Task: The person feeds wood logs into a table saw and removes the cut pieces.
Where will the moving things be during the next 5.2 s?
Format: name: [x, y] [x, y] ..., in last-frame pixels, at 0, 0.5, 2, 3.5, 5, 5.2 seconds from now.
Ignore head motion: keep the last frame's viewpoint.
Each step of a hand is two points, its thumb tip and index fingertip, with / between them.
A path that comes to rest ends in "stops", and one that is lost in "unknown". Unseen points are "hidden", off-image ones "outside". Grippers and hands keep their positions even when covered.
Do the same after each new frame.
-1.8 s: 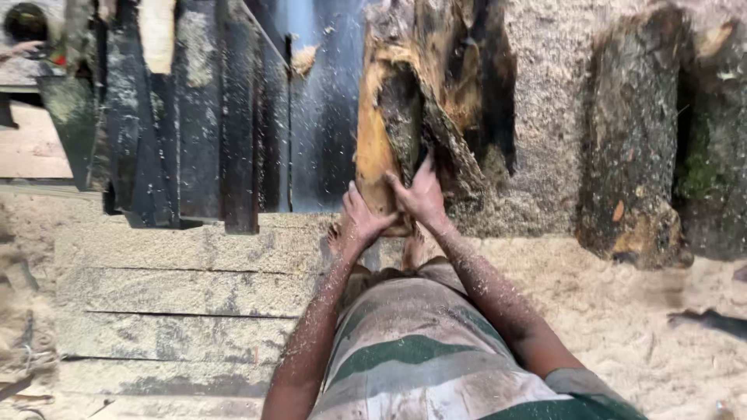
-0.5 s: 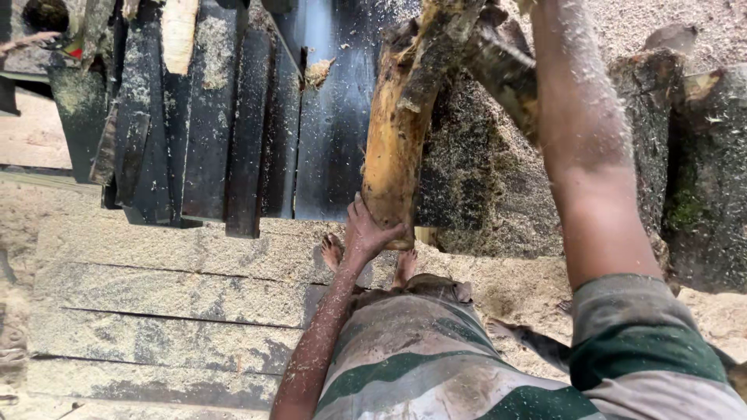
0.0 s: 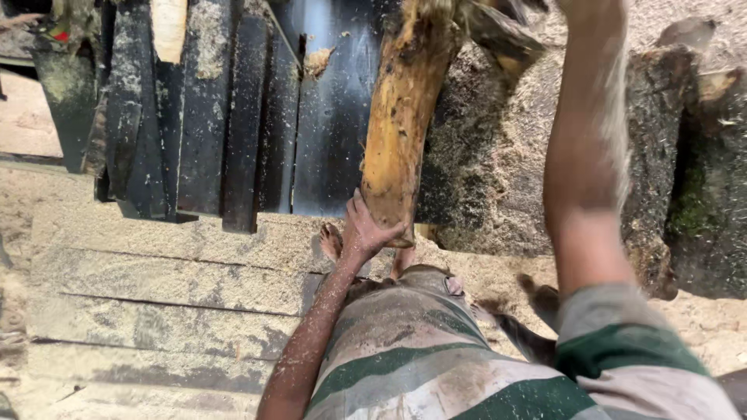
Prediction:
debarked yellow-orange log: [403, 123] [399, 133] [361, 184] [313, 155] [312, 113] [312, 108]
left hand: [406, 230]/[353, 192] [402, 232]/[350, 194] [340, 263]/[326, 250] [314, 256]/[311, 240] [320, 186]/[294, 166] [303, 200]/[289, 170]
right hand: outside/[512, 5] [409, 206]/[408, 221] [356, 252]/[378, 245] [323, 239]/[348, 223] [340, 146]/[365, 136] [343, 153]/[359, 138]

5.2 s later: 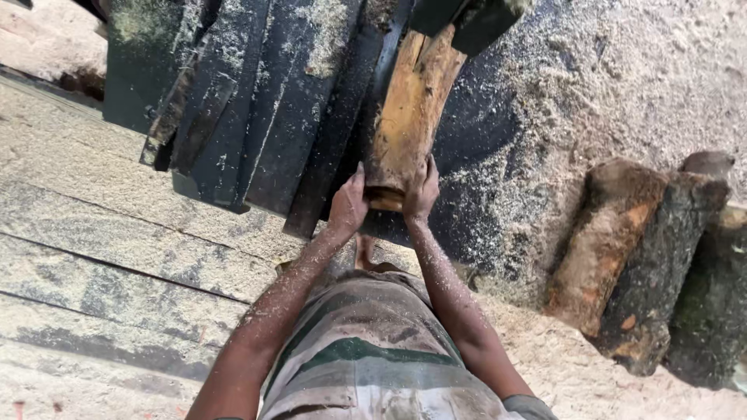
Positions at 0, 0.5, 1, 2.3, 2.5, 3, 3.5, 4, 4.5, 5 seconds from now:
debarked yellow-orange log: [412, 114] [419, 85] [431, 65] [435, 137] [434, 189] [380, 243] [377, 198] [389, 154] [390, 131] [388, 119]
left hand: [360, 194]/[356, 161] [371, 159]/[370, 128] [376, 195]/[364, 179] [369, 273]/[353, 248] [409, 286]/[393, 255] [342, 303]/[346, 286] [353, 311]/[324, 257] [366, 256]/[336, 209] [368, 197]/[341, 163] [359, 215]/[354, 217]
right hand: [424, 165]/[432, 154] [440, 129]/[445, 119] [466, 72]/[457, 77] [481, 219]/[478, 215] [451, 245]/[435, 239] [369, 319]/[389, 301] [365, 267]/[389, 255] [378, 219]/[402, 211] [391, 165]/[414, 164] [375, 211]/[394, 202]

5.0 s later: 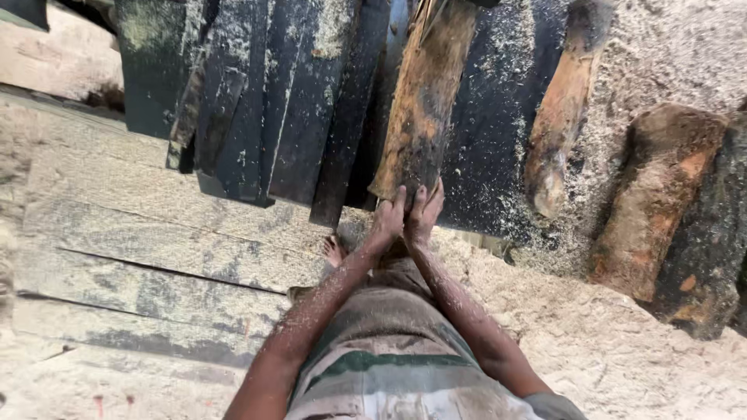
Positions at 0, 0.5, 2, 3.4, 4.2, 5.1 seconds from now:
debarked yellow-orange log: [425, 99] [425, 75] hidden [407, 180] [411, 150] [419, 68]
dark metal saw fence bar: [350, 114] [350, 114] [341, 102] [379, 138] stops
left hand: [404, 203]/[397, 206] [410, 137]/[407, 159] [323, 215]/[283, 213] [356, 278]/[360, 249] [364, 250]/[374, 232] [388, 165]/[394, 136]
right hand: [424, 196]/[440, 186] [433, 136]/[448, 128] [352, 142]/[359, 119] [369, 205]/[428, 185] [401, 233]/[404, 221] [418, 148]/[424, 139]

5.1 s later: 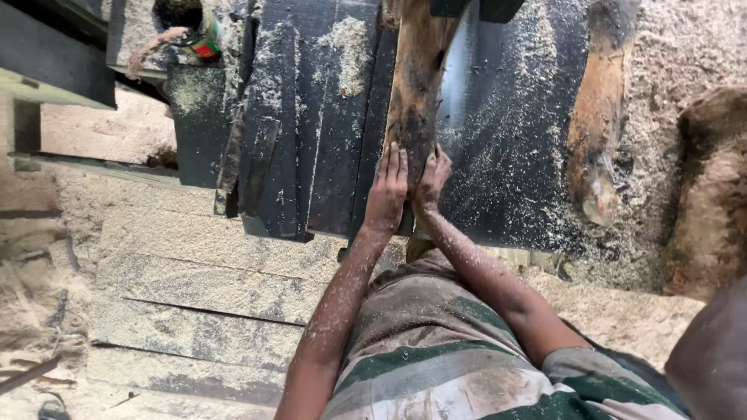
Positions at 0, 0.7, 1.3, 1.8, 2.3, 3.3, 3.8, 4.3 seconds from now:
debarked yellow-orange log: [418, 82] [423, 55] [395, 36] hidden hidden hidden hidden hidden
narrow orange wood slab with dark ends: [600, 111] [600, 111] [565, 137] [444, 229] [409, 177] [420, 82] [429, 45] [434, 47]
left hand: [399, 179]/[399, 151] [408, 229]/[405, 212] [326, 324]/[314, 315] [413, 297]/[413, 300] [405, 252]/[407, 254] [361, 278]/[363, 290] [342, 307]/[339, 316] [352, 307]/[348, 314]
right hand: [428, 159]/[435, 149] [466, 87]/[464, 101] [511, 191]/[570, 178] [403, 312]/[443, 279] [400, 288]/[427, 250] [413, 173]/[446, 134] [422, 123]/[456, 85] [435, 123]/[447, 95]

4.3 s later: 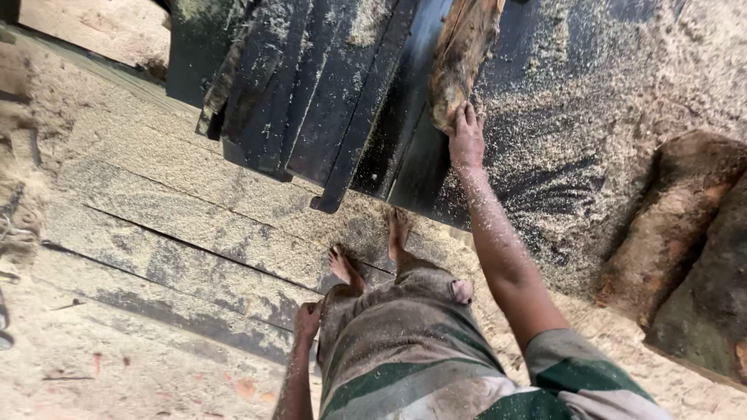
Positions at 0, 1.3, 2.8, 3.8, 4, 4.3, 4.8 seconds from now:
narrow orange wood slab with dark ends: [465, 56] [512, 50] [395, 103] [425, 22] [440, 27] stops
left hand: [326, 295]/[319, 302] [328, 263]/[346, 268] [368, 189]/[386, 197] [292, 292]/[298, 304] [296, 298]/[300, 307] [301, 313]/[297, 334] [302, 276]/[297, 281]
right hand: [444, 131]/[462, 106] [449, 152]/[455, 136] [377, 194]/[398, 166] [400, 93]/[438, 75] [390, 128]/[427, 110] [437, 251]/[458, 240] [604, 374]/[589, 362]

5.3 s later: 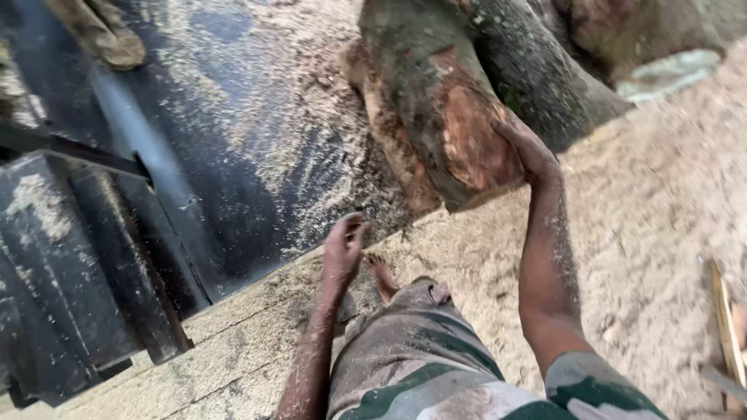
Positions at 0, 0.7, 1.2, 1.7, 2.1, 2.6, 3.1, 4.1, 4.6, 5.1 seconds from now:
thick greenish-brown log: [441, 99] [385, 101] [344, 140] [343, 140] [332, 147] [329, 136] [269, 232] [203, 166] [205, 147] [194, 146]
left hand: [365, 231]/[362, 224] [398, 179]/[380, 186] [366, 203]/[364, 216] [359, 215]/[362, 226] [355, 204]/[345, 221] [340, 217]/[325, 224] [309, 312]/[287, 306] [239, 242]/[241, 248] [220, 205]/[223, 213] [179, 223]/[209, 213]
right hand: [496, 118]/[493, 105] [409, 185]/[419, 137] [384, 217]/[408, 161] [395, 187]/[405, 154] [377, 159]/[381, 148] [372, 171]/[379, 169] [336, 248]/[355, 237] [273, 184]/[300, 176] [250, 147]/[274, 146] [262, 156]/[275, 139]

